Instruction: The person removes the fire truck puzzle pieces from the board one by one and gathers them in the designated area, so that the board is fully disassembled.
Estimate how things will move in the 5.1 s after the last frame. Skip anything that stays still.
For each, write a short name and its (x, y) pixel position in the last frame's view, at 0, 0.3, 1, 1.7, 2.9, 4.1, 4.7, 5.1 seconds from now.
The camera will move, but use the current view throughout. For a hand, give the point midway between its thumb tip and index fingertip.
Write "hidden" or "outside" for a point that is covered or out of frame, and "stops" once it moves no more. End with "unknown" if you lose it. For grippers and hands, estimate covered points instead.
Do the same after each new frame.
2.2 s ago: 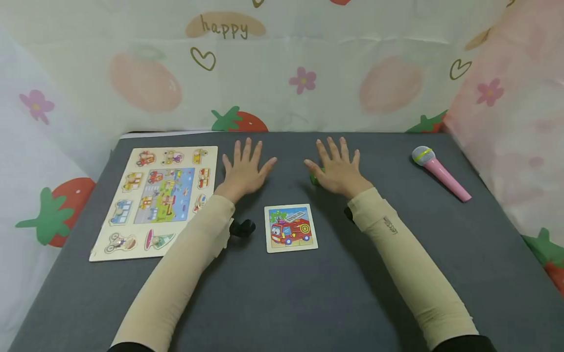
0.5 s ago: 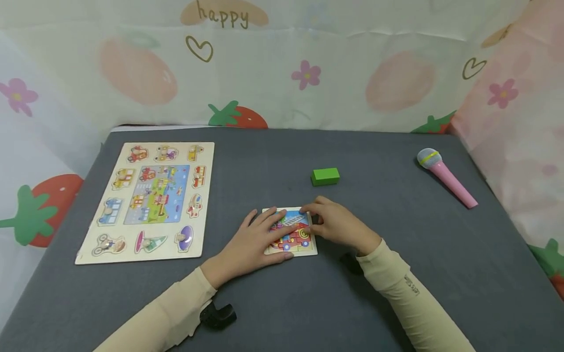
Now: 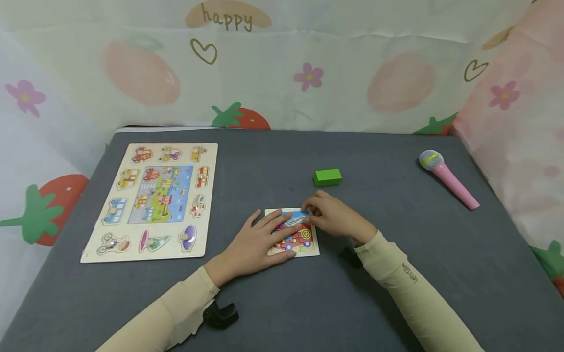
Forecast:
blue ladder corner puzzle piece: (302, 216) (301, 216) (302, 216) (309, 213) (372, 213) stops
right hand: (298, 214) (299, 211) (297, 209) (304, 205) (361, 204) (304, 227) stops

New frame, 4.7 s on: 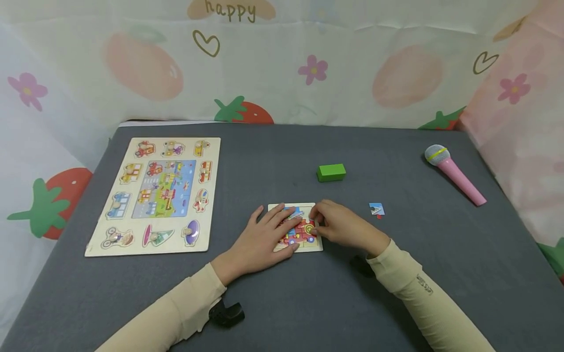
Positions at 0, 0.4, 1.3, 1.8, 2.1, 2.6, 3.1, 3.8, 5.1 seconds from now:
red puzzle piece with yellow hose: (308, 227) (308, 227) (309, 226) (308, 227) (309, 226) (321, 221) (379, 234) stops
right hand: (306, 222) (306, 223) (304, 219) (301, 217) (302, 217) (317, 212) (369, 224) (377, 231) (310, 233)

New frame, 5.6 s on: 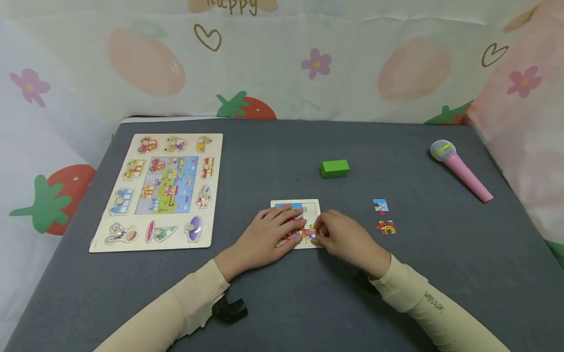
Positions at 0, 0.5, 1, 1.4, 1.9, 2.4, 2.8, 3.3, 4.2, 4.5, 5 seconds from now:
rear wheel corner puzzle piece: (312, 236) (312, 236) (312, 234) (313, 235) (313, 234) (314, 232) (365, 240) (397, 254) stops
right hand: (309, 232) (309, 232) (309, 229) (308, 227) (309, 225) (313, 220) (358, 228) (388, 241) (380, 243) (336, 221) (295, 209)

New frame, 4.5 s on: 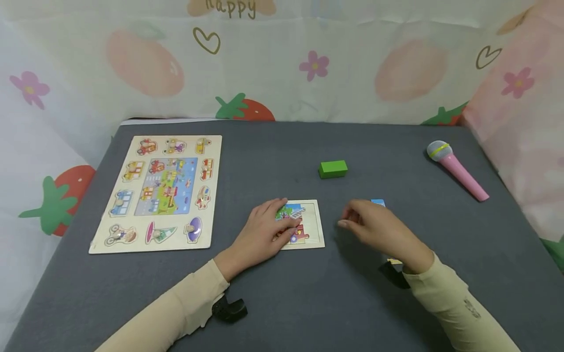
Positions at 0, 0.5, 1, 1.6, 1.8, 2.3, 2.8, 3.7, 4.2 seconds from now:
blue and green edge puzzle piece: (293, 209) (293, 209) (293, 209) (293, 209) (293, 209) (292, 208) (292, 208) (309, 198) (360, 204)
right hand: (335, 221) (293, 209) (294, 210) (295, 211) (295, 211) (295, 203) (294, 202) (310, 193) (357, 196)

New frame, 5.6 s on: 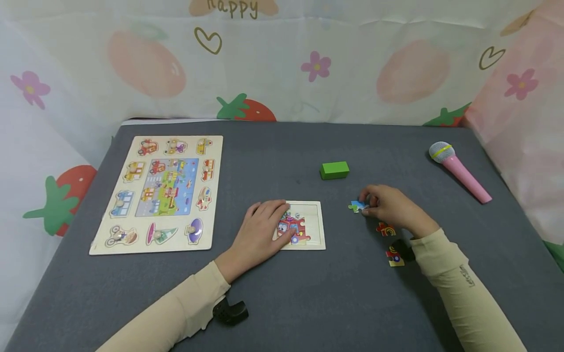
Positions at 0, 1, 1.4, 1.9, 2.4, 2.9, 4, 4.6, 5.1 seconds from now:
red and blue truck body puzzle piece: (297, 225) (297, 225) (296, 224) (296, 224) (295, 224) (296, 224) (340, 206) (364, 226) (364, 226)
right hand: (353, 206) (297, 221) (296, 221) (295, 218) (294, 216) (296, 215) (336, 198) (359, 215) (357, 216)

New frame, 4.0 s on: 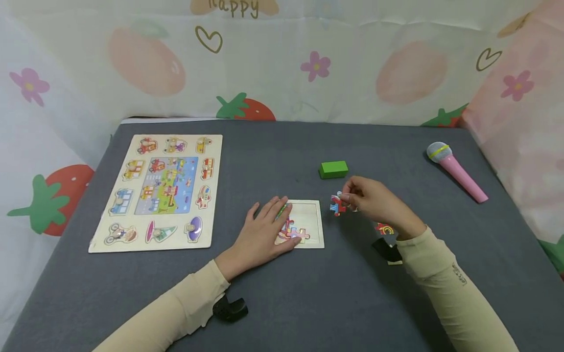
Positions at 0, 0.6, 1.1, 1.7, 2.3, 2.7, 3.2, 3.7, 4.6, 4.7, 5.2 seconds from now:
red and blue truck body puzzle piece: (339, 204) (363, 224) (363, 225) (362, 225) (361, 225) (361, 225) (361, 225) (361, 225) (361, 225) (361, 225) hidden
front wheel edge puzzle piece: (298, 236) (298, 236) (298, 236) (298, 236) (298, 236) (294, 237) (295, 236) (296, 236) (296, 236) (296, 235) (323, 228)
right hand: (335, 197) (358, 214) (356, 215) (331, 218) (295, 228) (295, 231) (294, 228) (295, 228) (295, 227) (295, 227) (322, 221)

